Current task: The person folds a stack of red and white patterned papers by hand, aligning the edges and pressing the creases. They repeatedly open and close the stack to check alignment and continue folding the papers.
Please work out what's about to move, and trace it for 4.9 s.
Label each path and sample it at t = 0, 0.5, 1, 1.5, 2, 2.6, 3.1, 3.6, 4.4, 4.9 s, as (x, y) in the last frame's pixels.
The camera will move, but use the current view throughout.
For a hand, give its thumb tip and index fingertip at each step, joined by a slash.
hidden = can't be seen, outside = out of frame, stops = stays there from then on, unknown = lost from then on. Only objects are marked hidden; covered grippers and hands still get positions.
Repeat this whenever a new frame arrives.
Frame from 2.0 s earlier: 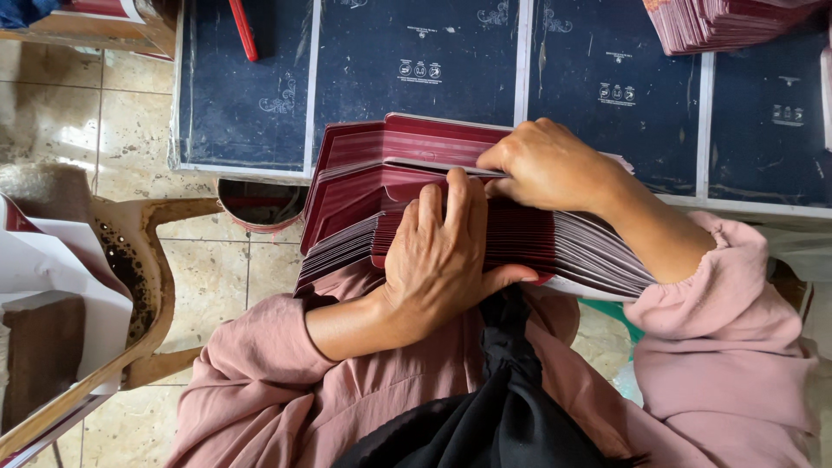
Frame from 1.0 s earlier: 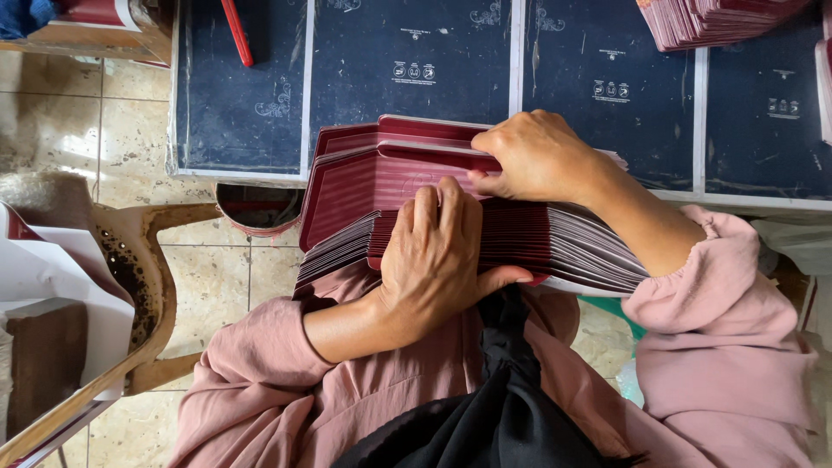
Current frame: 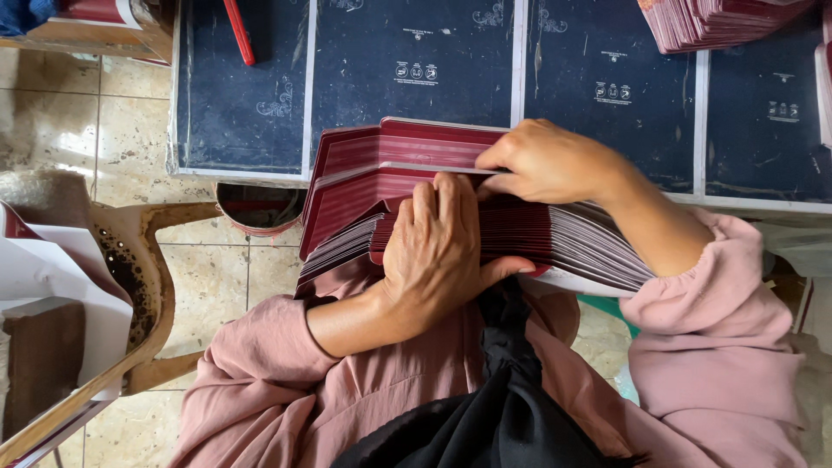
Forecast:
left hand: (537, 267)/(456, 190) (537, 283)/(471, 196) (534, 297)/(475, 223) (537, 307)/(496, 229) (531, 265)/(463, 169) (536, 281)/(469, 224) (536, 265)/(470, 177) (537, 274)/(468, 213) (540, 267)/(466, 208) (540, 262)/(465, 192)
right hand: (479, 182)/(497, 186) (471, 191)/(514, 171) (478, 194)/(507, 167) (490, 159)/(528, 151) (492, 179)/(516, 177) (482, 166)/(506, 176) (476, 188)/(520, 166) (478, 175)/(517, 165) (482, 174)/(507, 180) (484, 175)/(506, 183)

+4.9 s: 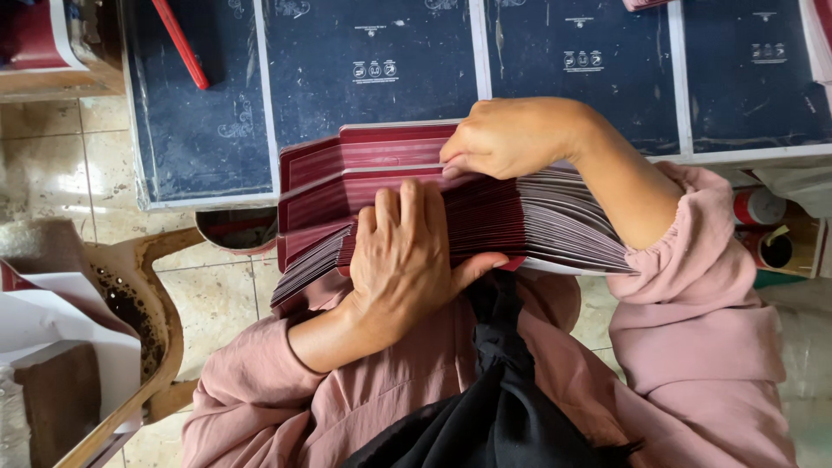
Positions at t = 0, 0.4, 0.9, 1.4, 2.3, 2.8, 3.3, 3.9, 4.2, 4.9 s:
left hand: (509, 258)/(425, 196) (507, 257)/(426, 173) (507, 260)/(426, 175) (506, 259)/(428, 213) (507, 261)/(428, 186) (506, 263)/(429, 196) (511, 265)/(429, 209) (515, 267)/(435, 204) (511, 260)/(434, 181) (515, 260)/(438, 201)
right hand: (447, 173)/(472, 177) (443, 183)/(464, 176) (439, 187)/(468, 172) (446, 157)/(480, 161) (440, 187)/(467, 165) (440, 190)/(465, 164) (445, 178)/(470, 163) (448, 184)/(471, 170) (448, 179)/(481, 185) (449, 185)/(480, 186)

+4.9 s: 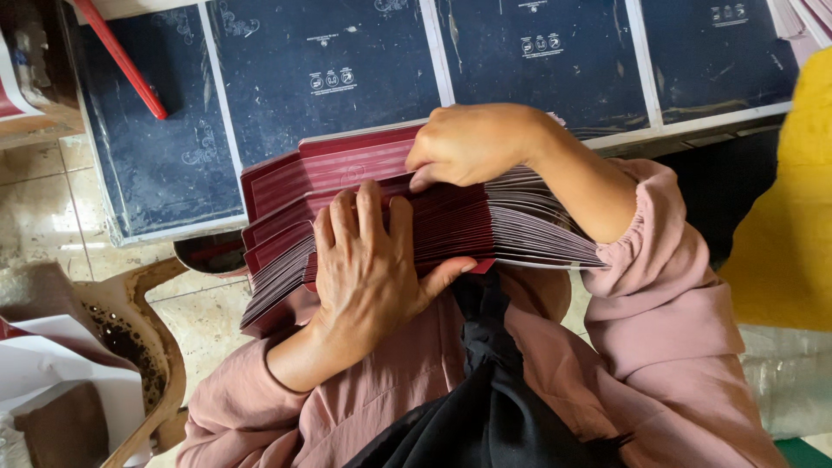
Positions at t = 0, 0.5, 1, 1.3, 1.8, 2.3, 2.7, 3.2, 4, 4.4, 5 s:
stack of red and white patterned papers: (416, 211) (412, 215) (410, 213) (413, 214) (413, 215) (412, 214) (414, 211) (409, 202) (399, 202) (398, 197) (400, 224)
left hand: (475, 259)/(393, 209) (476, 267)/(400, 197) (472, 256)/(384, 188) (473, 262)/(392, 205) (472, 267)/(388, 207) (473, 262)/(388, 213) (471, 254)/(388, 176) (445, 198)/(381, 175) (390, 169)/(325, 160) (390, 173)/(327, 165) (479, 322)/(413, 227)
right hand: (408, 189)/(440, 187) (414, 170)/(440, 169) (414, 175)/(430, 183) (411, 191)/(437, 164) (411, 193)/(438, 162) (413, 165)/(440, 165) (425, 169)/(426, 183) (428, 245)/(421, 148) (401, 201)/(452, 152) (400, 205)/(454, 156) (454, 323)/(450, 215)

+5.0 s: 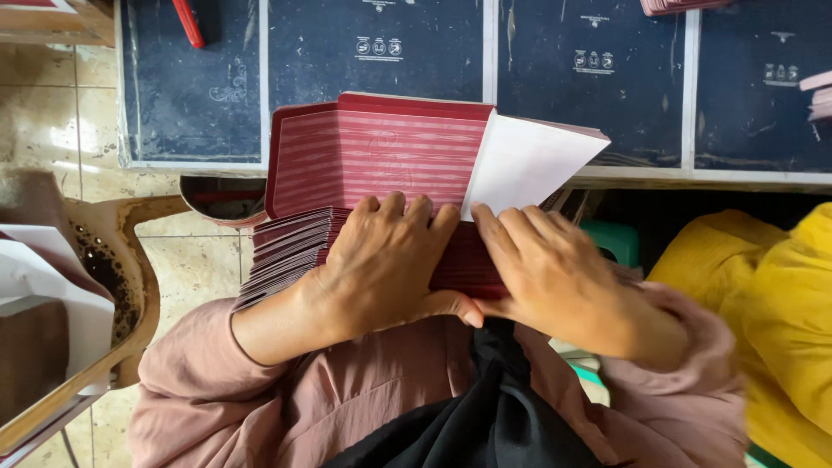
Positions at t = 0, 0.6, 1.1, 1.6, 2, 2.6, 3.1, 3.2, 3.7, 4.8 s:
left hand: (487, 323)/(440, 214) (479, 315)/(415, 219) (479, 303)/(413, 191) (478, 293)/(399, 206) (478, 288)/(401, 209) (475, 277)/(400, 178) (482, 291)/(406, 211) (483, 293)/(406, 213) (483, 302)/(407, 220) (482, 282)/(405, 157)
right hand: (462, 319)/(482, 210) (457, 160)/(437, 99) (445, 170)/(439, 163) (467, 169)/(443, 170) (441, 123)/(451, 126) (446, 158)/(458, 148) (484, 120)/(448, 104) (477, 125)/(448, 102) (475, 130)/(451, 113) (436, 173)/(472, 163)

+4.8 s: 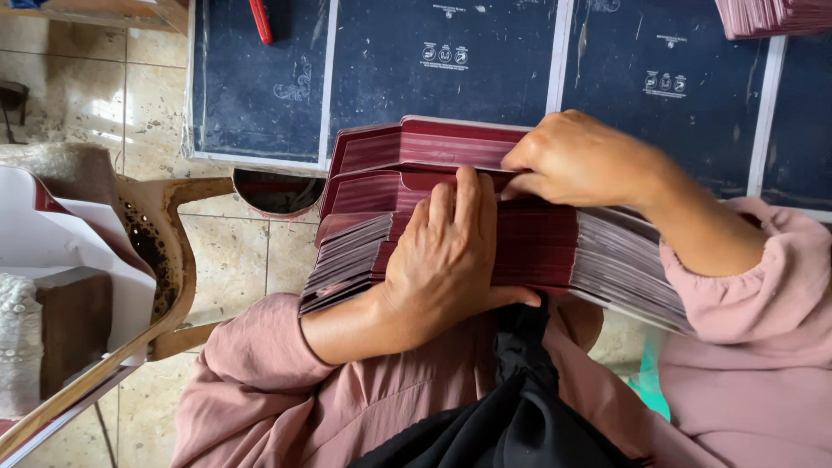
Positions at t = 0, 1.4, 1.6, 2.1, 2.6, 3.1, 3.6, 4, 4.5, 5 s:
left hand: (542, 307)/(478, 176) (544, 299)/(477, 204) (546, 300)/(480, 207) (543, 294)/(482, 221) (540, 322)/(504, 225) (539, 316)/(498, 229) (537, 306)/(497, 217) (539, 308)/(488, 236) (529, 280)/(494, 197) (547, 305)/(487, 198)
right hand: (501, 191)/(541, 184) (511, 179)/(518, 189) (503, 187)/(534, 178) (505, 188)/(482, 158) (501, 213)/(476, 204) (469, 200)/(483, 200) (507, 203)/(500, 199) (518, 195)/(514, 180) (508, 182)/(540, 185) (506, 204)/(511, 207)

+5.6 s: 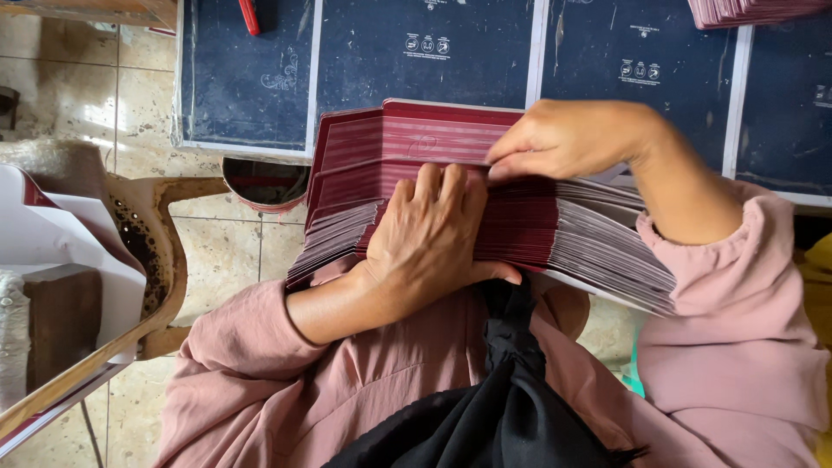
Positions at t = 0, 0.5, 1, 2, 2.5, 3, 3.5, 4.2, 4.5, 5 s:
left hand: (523, 282)/(467, 185) (525, 291)/(474, 168) (526, 287)/(463, 191) (527, 279)/(461, 166) (530, 284)/(459, 196) (529, 302)/(462, 209) (526, 290)/(456, 167) (523, 284)/(457, 162) (526, 276)/(456, 181) (525, 277)/(452, 172)
right hand: (492, 179)/(494, 183) (478, 178)/(516, 162) (479, 164)/(513, 156) (482, 175)/(477, 178) (514, 118)/(503, 120) (488, 153)/(492, 156) (475, 176)/(502, 168) (487, 150)/(505, 151) (481, 161)/(491, 173) (479, 171)/(503, 170)

